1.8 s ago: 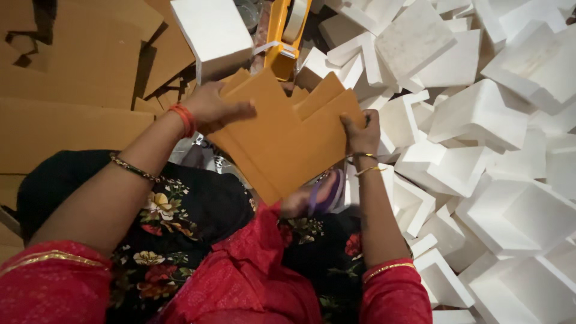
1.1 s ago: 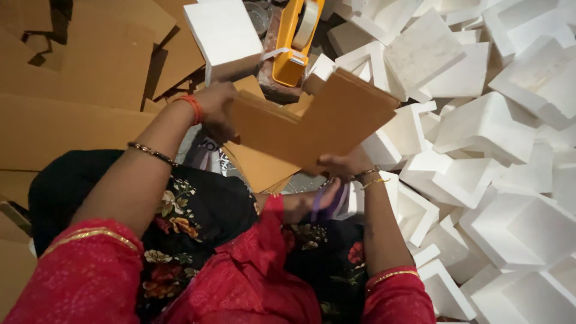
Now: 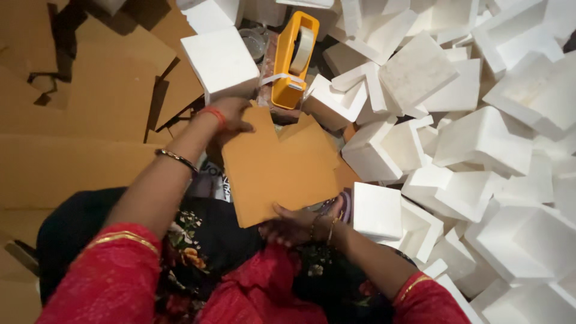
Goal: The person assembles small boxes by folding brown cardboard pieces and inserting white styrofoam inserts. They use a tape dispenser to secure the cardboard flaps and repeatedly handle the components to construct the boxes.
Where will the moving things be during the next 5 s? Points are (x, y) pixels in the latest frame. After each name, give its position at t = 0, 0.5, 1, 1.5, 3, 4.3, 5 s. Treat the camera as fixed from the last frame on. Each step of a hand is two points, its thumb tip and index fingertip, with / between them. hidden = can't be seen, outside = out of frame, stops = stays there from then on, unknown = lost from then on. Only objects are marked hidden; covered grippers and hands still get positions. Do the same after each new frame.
stack of L-shaped brown cardboard pieces: (279, 171) (276, 166) (283, 164) (271, 162) (307, 139) stops
white styrofoam corner insert: (417, 74) (417, 74) (417, 74) (417, 74) (286, 169) (277, 158) (276, 157)
left hand: (252, 132)/(251, 108) (252, 128)/(249, 110) (250, 135)/(245, 109) (248, 135)/(244, 107) (285, 159)/(290, 131) (268, 146)/(272, 123) (267, 145)/(272, 120)
right hand: (280, 200)/(268, 228) (279, 210)/(275, 179) (302, 189)/(281, 175) (308, 159)/(301, 153) (315, 159)/(318, 140) (361, 180)/(359, 171) (364, 186)/(362, 179)

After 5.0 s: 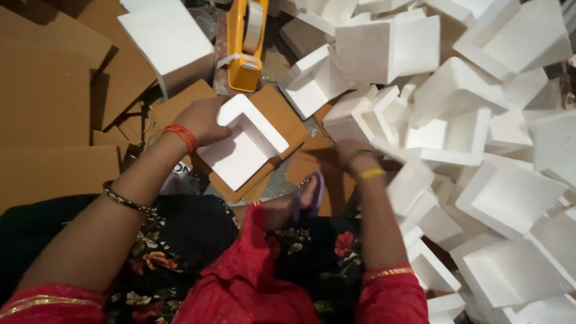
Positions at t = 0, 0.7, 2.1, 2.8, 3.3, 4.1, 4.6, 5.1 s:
white styrofoam corner insert: (241, 141) (243, 148) (246, 117) (231, 136) (234, 120) (224, 103) (227, 103) (231, 109)
L-shaped brown cardboard piece: (320, 162) (272, 97) (259, 156) (266, 148) (235, 146) (224, 132) (225, 131) (229, 141)
left hand: (229, 130)/(231, 102) (234, 130)/(236, 97) (251, 110)/(246, 93) (210, 135)/(222, 105) (212, 125)/(208, 81) (206, 103)/(221, 79) (211, 98)/(228, 81) (216, 106)/(233, 90)
right hand: (338, 159)/(336, 152) (322, 114)/(314, 99) (239, 204)/(227, 172) (296, 128)/(300, 123) (255, 153)/(267, 127) (266, 53)/(268, 73) (243, 113)/(260, 95) (257, 93)/(256, 97)

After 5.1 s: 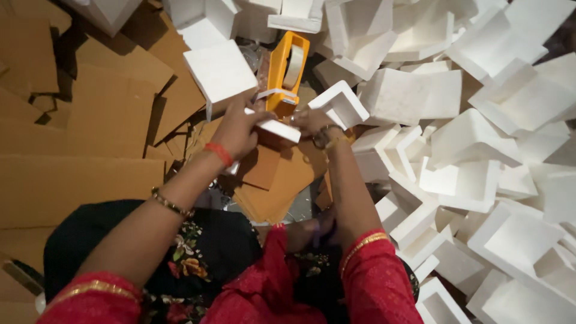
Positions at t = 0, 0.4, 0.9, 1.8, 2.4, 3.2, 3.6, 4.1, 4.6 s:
white styrofoam corner insert: (265, 133) (280, 133) (274, 135) (274, 130) (277, 138) (273, 133) (275, 131) (278, 128) (279, 134)
L-shaped brown cardboard piece: (263, 162) (281, 155) (266, 164) (269, 161) (267, 167) (260, 168) (262, 164) stops
left hand: (257, 131)/(274, 118) (259, 127)/(277, 110) (274, 138)/(281, 114) (270, 131)/(281, 114) (268, 136)/(284, 123) (277, 137)/(281, 112) (278, 136)/(284, 119) (272, 132)/(283, 112) (272, 136)/(287, 120)
right hand: (291, 120)/(289, 123) (310, 132)/(299, 133) (291, 143)/(295, 122) (281, 143)/(302, 123) (287, 122)/(284, 123) (281, 137)/(287, 116) (302, 84)/(303, 94) (277, 138)/(288, 132) (289, 118)/(287, 124)

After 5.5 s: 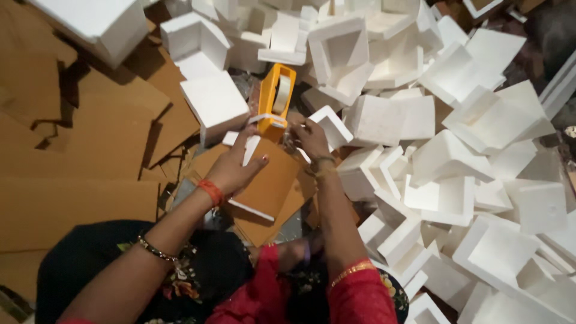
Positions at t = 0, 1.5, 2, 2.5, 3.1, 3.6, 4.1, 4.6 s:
white styrofoam corner insert: (248, 162) (279, 175) (334, 175) hidden hidden hidden hidden hidden
L-shaped brown cardboard piece: (267, 180) (284, 207) (343, 181) hidden hidden hidden hidden hidden
white styrofoam corner insert: (329, 128) (329, 128) (329, 128) (307, 134) (263, 204) (262, 209) (258, 188) (259, 185)
left hand: (264, 158)/(255, 129) (287, 211)/(298, 163) (246, 197)/(252, 174) (225, 186)/(210, 147) (223, 181)/(207, 146) (238, 172)/(233, 159) (244, 179)/(250, 150) (241, 180)/(248, 151)
right hand: (293, 126)/(289, 126) (299, 172)/(305, 152) (382, 136)/(373, 130) (327, 138)/(335, 117) (294, 205)/(304, 184) (287, 215)/(295, 196) (321, 207)/(325, 190) (316, 222)/(319, 191)

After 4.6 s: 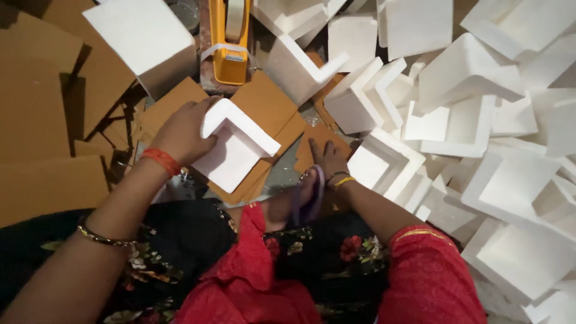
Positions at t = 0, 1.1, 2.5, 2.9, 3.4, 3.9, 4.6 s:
white styrofoam corner insert: (234, 144) (213, 176) (224, 139) (236, 128) (224, 96) (222, 91) (239, 100)
L-shaped brown cardboard piece: (320, 151) (181, 150) (235, 164) (213, 177) (198, 152) (185, 148) (203, 148)
left hand: (214, 137)/(218, 101) (226, 127)/(225, 110) (202, 148)/(218, 107) (212, 136)/(208, 90) (199, 104)/(213, 79) (202, 97)/(215, 76) (210, 102)/(226, 84)
right hand: (311, 172)/(313, 137) (260, 174)/(268, 115) (296, 144)/(305, 132) (256, 160)/(269, 139) (255, 37)/(255, 50) (238, 108)/(253, 122) (252, 84)/(251, 89)

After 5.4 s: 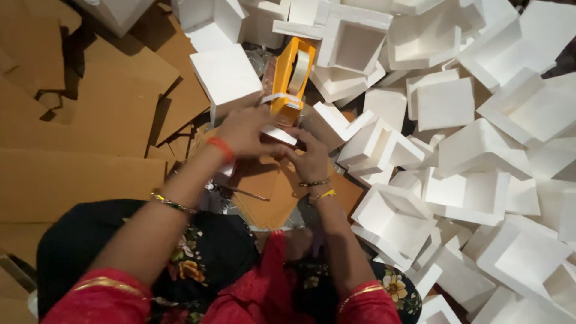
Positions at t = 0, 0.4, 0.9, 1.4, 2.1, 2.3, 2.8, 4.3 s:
white styrofoam corner insert: (275, 140) (273, 136) (277, 133) (281, 135) (256, 130) (270, 153) (277, 140) (284, 138)
L-shaped brown cardboard piece: (256, 176) (255, 169) (259, 170) (260, 172) (281, 139) (282, 163) (261, 172) (267, 172)
left hand: (272, 137)/(274, 119) (268, 142)/(278, 125) (270, 136)/(279, 123) (271, 131)/(284, 124) (263, 112)/(254, 95) (273, 136)/(265, 100) (280, 142)/(279, 124) (279, 142)/(287, 127)
right hand: (281, 148)/(287, 131) (298, 92)/(297, 100) (276, 149)/(288, 140) (287, 123)/(286, 124) (307, 133)/(319, 113) (291, 142)/(305, 117) (281, 145)/(288, 131) (291, 124)/(286, 125)

